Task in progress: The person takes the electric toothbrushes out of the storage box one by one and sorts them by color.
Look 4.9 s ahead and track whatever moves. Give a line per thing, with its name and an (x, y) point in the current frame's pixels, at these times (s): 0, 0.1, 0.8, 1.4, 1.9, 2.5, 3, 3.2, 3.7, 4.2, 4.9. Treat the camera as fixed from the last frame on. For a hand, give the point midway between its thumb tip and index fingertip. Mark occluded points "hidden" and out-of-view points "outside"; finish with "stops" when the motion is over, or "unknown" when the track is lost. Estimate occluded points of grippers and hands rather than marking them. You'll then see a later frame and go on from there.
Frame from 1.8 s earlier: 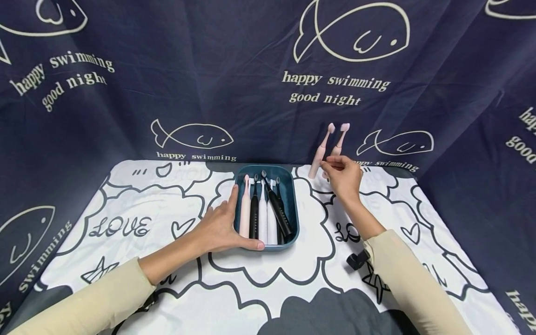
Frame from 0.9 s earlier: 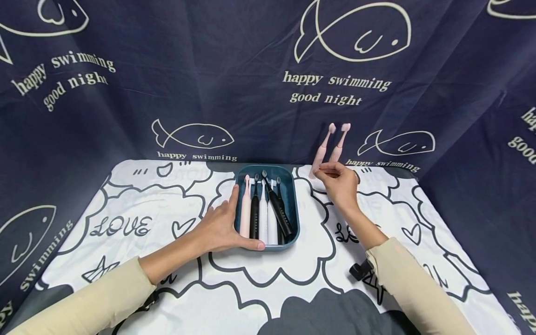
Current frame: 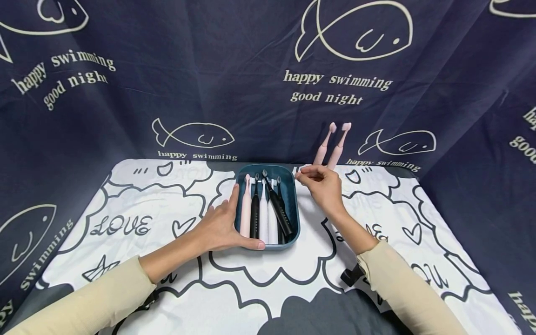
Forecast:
right hand: (304, 174) (301, 174) (288, 177) (279, 181) (271, 185) (265, 191) (258, 196) (256, 197) (250, 203) (250, 206) (250, 210)

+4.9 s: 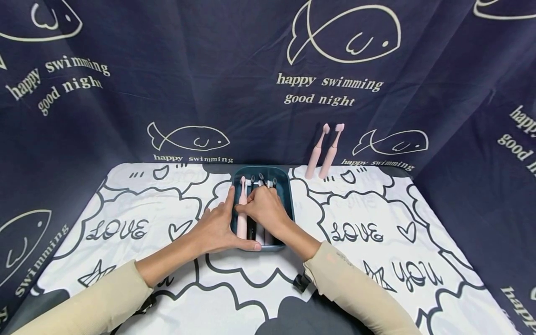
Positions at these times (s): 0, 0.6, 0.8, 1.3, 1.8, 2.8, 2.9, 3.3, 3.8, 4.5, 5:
pink electric toothbrush: (242, 212) (245, 210) (247, 210) (249, 207) (252, 200) (266, 190) (269, 189) (278, 185) (289, 181) (303, 176) (316, 173)
right hand: (246, 211) (251, 209) (253, 206) (253, 203) (257, 195) (274, 185) (276, 184) (286, 181) (298, 179) (312, 174) (325, 172)

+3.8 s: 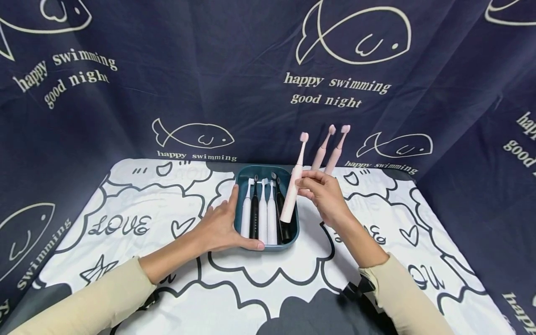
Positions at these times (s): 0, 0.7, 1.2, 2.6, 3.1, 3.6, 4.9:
pink electric toothbrush: (294, 181) (308, 177) (321, 174) (332, 172) (333, 167) (332, 165) (330, 161)
right hand: (303, 179) (317, 175) (331, 173) (341, 171) (342, 168) (340, 165) (338, 163)

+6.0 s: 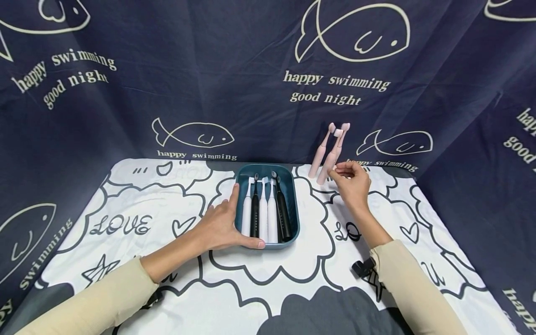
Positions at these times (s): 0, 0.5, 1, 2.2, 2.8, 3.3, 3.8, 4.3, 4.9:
black electric toothbrush: (282, 206) (282, 206) (282, 206) (282, 206) (282, 206) (283, 207) (283, 206) (284, 202) (289, 196)
right hand: (339, 168) (332, 175) (321, 179) (293, 187) (285, 192) (283, 198) (285, 198) (286, 191) (292, 184)

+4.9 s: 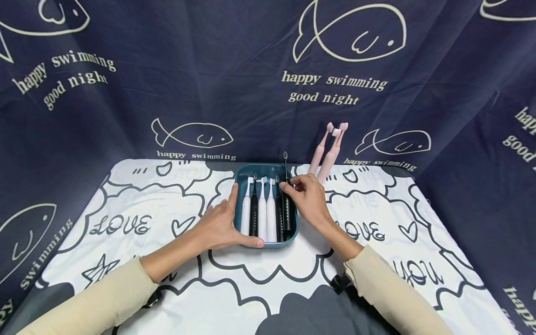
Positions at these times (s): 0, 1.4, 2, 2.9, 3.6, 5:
black electric toothbrush: (287, 195) (295, 187) (307, 181) (332, 174) (350, 167) (363, 160)
right hand: (290, 184) (302, 178) (317, 171) (340, 168) (358, 163) (370, 156)

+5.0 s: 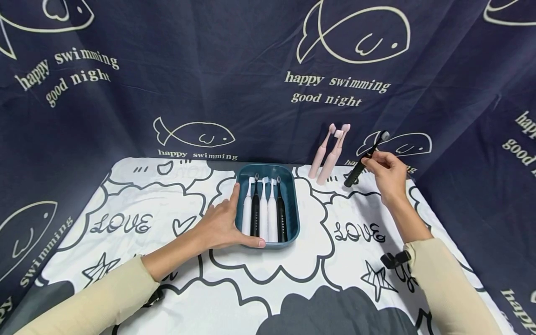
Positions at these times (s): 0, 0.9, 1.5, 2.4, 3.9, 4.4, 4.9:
right hand: (372, 157) (368, 155) (366, 155) (366, 160) (351, 178) (340, 179) (330, 181)

